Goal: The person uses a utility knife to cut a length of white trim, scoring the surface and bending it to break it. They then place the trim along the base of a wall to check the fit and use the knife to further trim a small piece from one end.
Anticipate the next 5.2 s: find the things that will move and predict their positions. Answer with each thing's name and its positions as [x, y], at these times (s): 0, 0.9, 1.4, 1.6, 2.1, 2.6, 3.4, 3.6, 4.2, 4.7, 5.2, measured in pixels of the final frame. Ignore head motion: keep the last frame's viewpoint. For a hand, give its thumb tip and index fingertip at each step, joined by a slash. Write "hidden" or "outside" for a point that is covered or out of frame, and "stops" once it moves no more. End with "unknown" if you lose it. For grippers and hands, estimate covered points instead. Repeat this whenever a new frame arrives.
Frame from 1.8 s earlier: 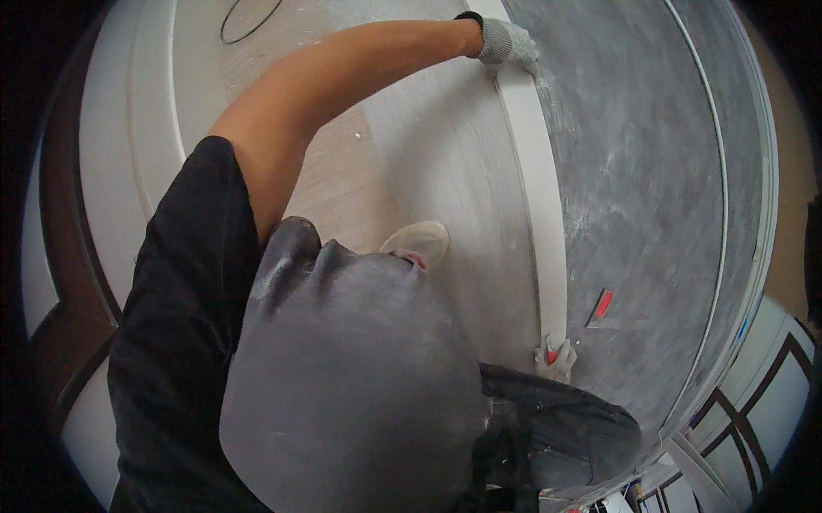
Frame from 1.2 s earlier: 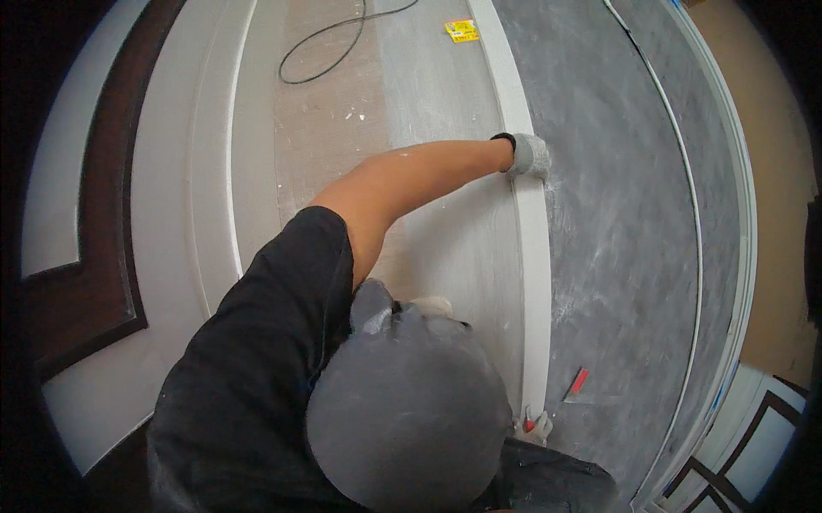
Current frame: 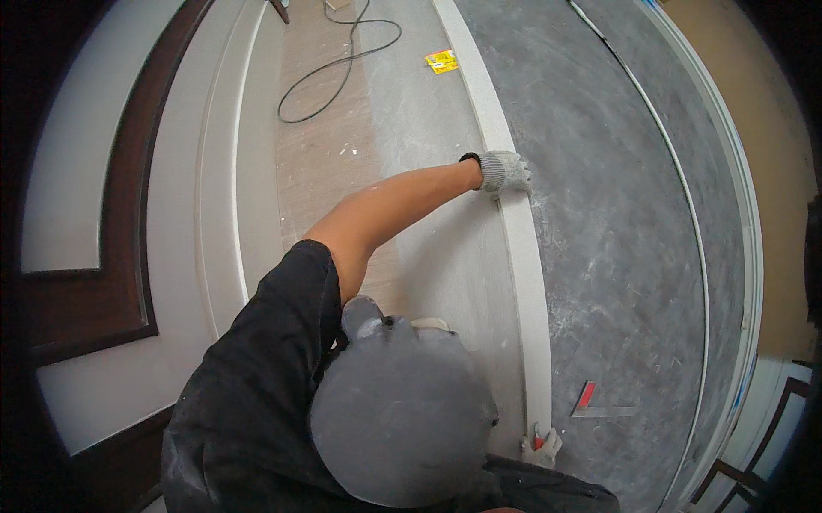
long trim strip, white with a brown back: [519, 224] [509, 237] [502, 241] [499, 244] [503, 247] [504, 249] [523, 255] [519, 250] [525, 261] [522, 267] [523, 278]
red utility knife: [537, 441] [529, 442] [519, 449] [514, 451] [514, 452] [514, 450] [544, 447] [543, 445] [535, 447] [532, 455] [526, 469]
left hand: [495, 187]/[524, 189] [489, 192]/[517, 184] [473, 190]/[505, 181] [466, 186]/[502, 178] [466, 186]/[503, 176] [473, 189]/[508, 179] [515, 185]/[520, 184] [513, 184]/[517, 181] [508, 193]/[531, 195] [498, 199]/[528, 200] [487, 194]/[520, 197]
right hand: [522, 441]/[554, 428] [517, 441]/[547, 430] [508, 446]/[540, 434] [506, 446]/[536, 435] [504, 448]/[534, 437] [505, 450]/[535, 433] [540, 449]/[549, 439] [540, 448]/[548, 437] [524, 449]/[549, 436] [521, 457]/[550, 444] [514, 470]/[543, 460]

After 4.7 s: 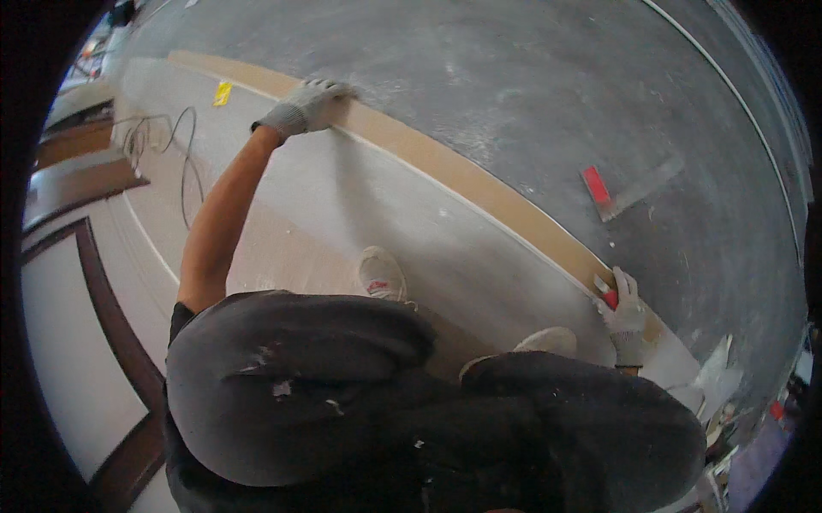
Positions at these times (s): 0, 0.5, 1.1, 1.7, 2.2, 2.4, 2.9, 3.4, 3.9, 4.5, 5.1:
long trim strip, white with a brown back: [394, 139] [401, 146] [431, 164] [479, 197] [487, 207] [484, 205] [488, 205] [490, 207] [489, 208] [497, 218] [507, 217]
red utility knife: [609, 295] [620, 313] [636, 336] [650, 356] [655, 355] [649, 356] [644, 353] [645, 352] [647, 351] [642, 356] [636, 354]
left hand: [332, 116]/[354, 89] [323, 123]/[349, 95] [312, 125]/[336, 97] [305, 121]/[333, 94] [299, 122]/[327, 94] [295, 121]/[326, 92] [299, 122]/[330, 93] [298, 123]/[329, 93] [295, 123]/[327, 93] [300, 125]/[329, 95] [319, 138]/[351, 108]
right hand: [600, 304]/[620, 269] [607, 322]/[630, 291] [622, 339]/[646, 314] [635, 354]/[658, 337] [643, 346]/[648, 343] [640, 346]/[645, 344] [638, 343]/[649, 338] [632, 348]/[651, 335] [632, 347]/[652, 332] [636, 346]/[639, 345] [633, 343]/[635, 343]

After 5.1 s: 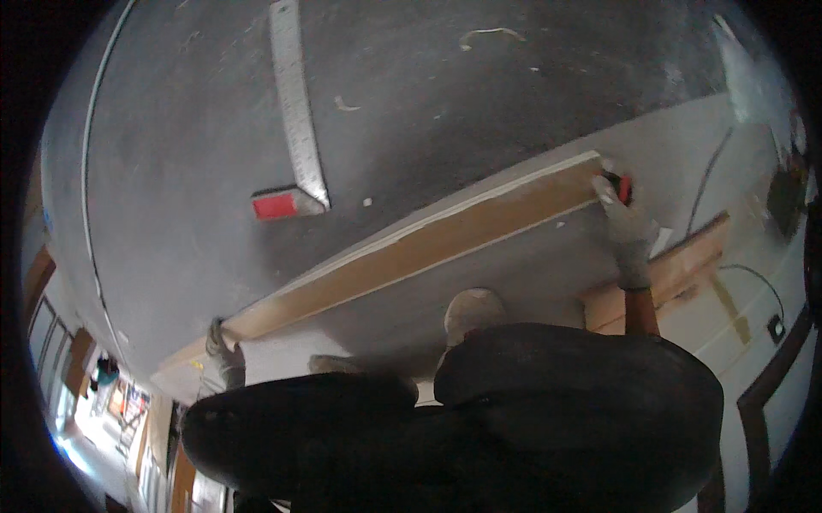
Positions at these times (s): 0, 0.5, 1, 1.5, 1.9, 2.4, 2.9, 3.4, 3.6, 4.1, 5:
long trim strip, white with a brown back: [302, 299] [289, 306] [266, 310] [248, 314] [245, 307] [183, 345] stops
red utility knife: [623, 187] [641, 180] [623, 175] [472, 214] [470, 208] [558, 327] hidden hidden hidden hidden [80, 378]
left hand: [235, 342]/[218, 318] [253, 336]/[234, 310] [256, 329]/[236, 301] [244, 328]/[219, 310] [241, 326]/[212, 312] [234, 359]/[212, 348] [334, 500]/[337, 481] outside outside [157, 501]/[165, 494] [139, 418]/[149, 416]
right hand: [603, 183]/[612, 170] [622, 177]/[628, 160] [593, 173]/[611, 143] [475, 235]/[444, 187] [487, 232]/[454, 186] [604, 132]/[593, 78] unknown

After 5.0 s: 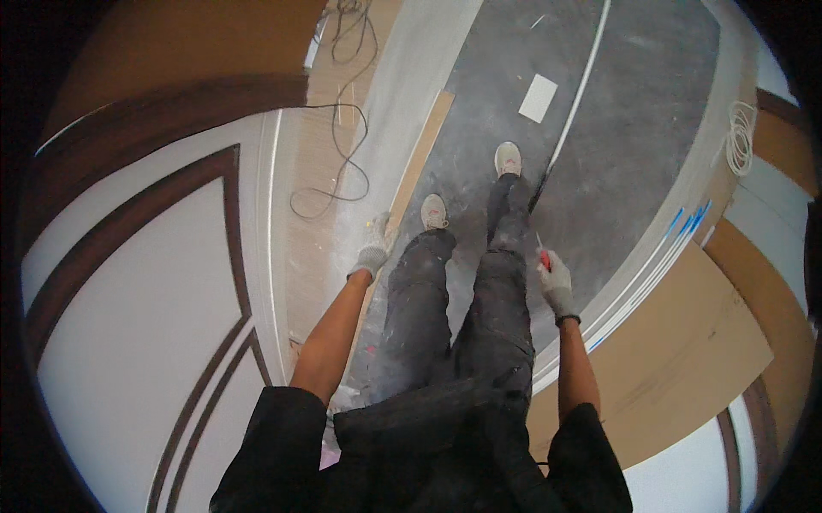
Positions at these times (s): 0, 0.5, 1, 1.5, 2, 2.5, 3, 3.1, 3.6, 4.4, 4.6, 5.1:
long trim strip, white with a brown back: [388, 237] [388, 237] [398, 210] [401, 200] [399, 205] [399, 209] [398, 209] [398, 209] [398, 212] [403, 215] stops
red utility knife: [543, 256] [493, 109] [444, 104] [452, 93] [451, 96] [453, 94] [453, 93] [452, 94] [453, 102] [460, 102] [458, 104] [451, 105]
left hand: [396, 231]/[386, 216] [422, 158]/[405, 145] [435, 148]/[416, 131] [439, 131]/[424, 118] [438, 131]/[425, 118] [439, 128]/[426, 117] [440, 126]/[426, 115] [440, 127]/[427, 116] [437, 128]/[429, 118] [440, 131]/[433, 119] [442, 132]/[434, 120] [419, 158]/[400, 149]
right hand: [538, 262]/[541, 253] [491, 114]/[489, 105] [451, 104]/[439, 97] [458, 96]/[440, 86] [455, 96]/[435, 86] [457, 93]/[434, 85] [458, 93]/[434, 86] [458, 94]/[434, 87] [460, 99]/[434, 97] [463, 103]/[439, 99] [460, 101]/[436, 102] [456, 104]/[444, 102]

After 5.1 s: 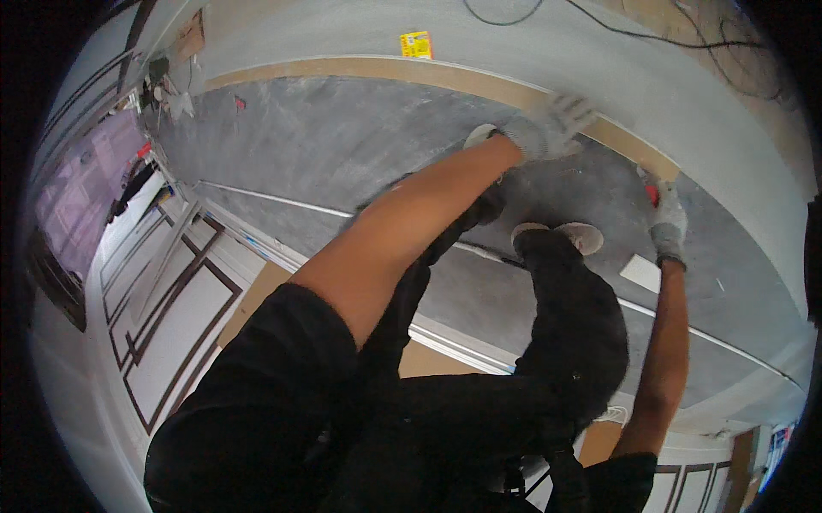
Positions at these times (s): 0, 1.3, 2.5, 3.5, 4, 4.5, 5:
long trim strip, white with a brown back: [437, 76] [437, 76] [394, 46] [349, 47] [317, 55] stops
red utility knife: [651, 191] [450, 181] [275, 64] [230, 56] [212, 54] [202, 76] [201, 79]
left hand: [580, 148]/[592, 113] [279, 236]/[292, 225] [210, 90]/[210, 89] [215, 75]/[209, 78] [216, 75]/[210, 78] [221, 70]/[212, 77] [221, 69]/[213, 76]
right hand: [653, 202]/[656, 181] [433, 191]/[456, 179] [273, 66]/[277, 59] [301, 57]/[308, 50] [213, 60]/[213, 53] [204, 78]/[202, 73] [203, 84]/[205, 76]

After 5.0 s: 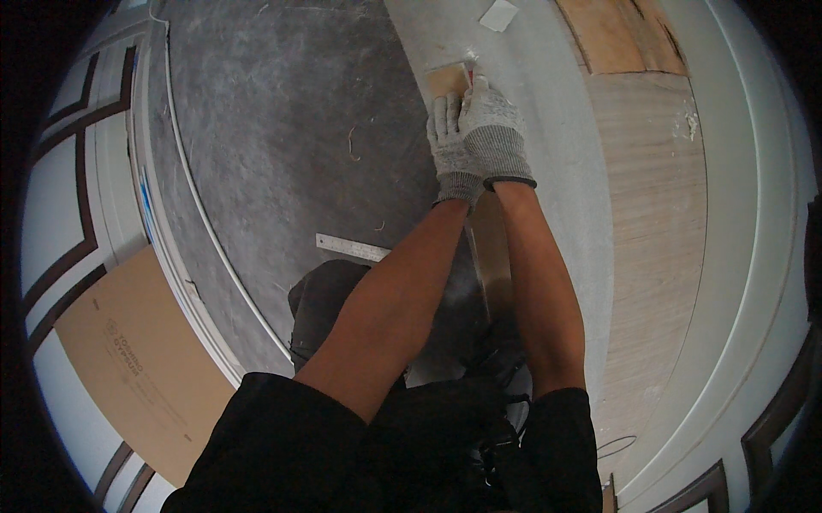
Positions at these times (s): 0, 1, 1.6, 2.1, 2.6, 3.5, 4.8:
red utility knife: [470, 76] [467, 66] [461, 69] [466, 79] [474, 82] [480, 100] [493, 170]
left hand: [492, 133]/[464, 96] [494, 135]/[459, 99] [494, 135]/[462, 99] [498, 135]/[464, 95] [499, 135]/[467, 94] [491, 131]/[467, 96] [474, 130]/[465, 95]
right hand: [456, 96]/[476, 84] [460, 91]/[471, 77] [460, 95]/[472, 83] [460, 103]/[478, 90] [470, 103]/[480, 89] [480, 117]/[485, 96] [499, 209]/[505, 169]

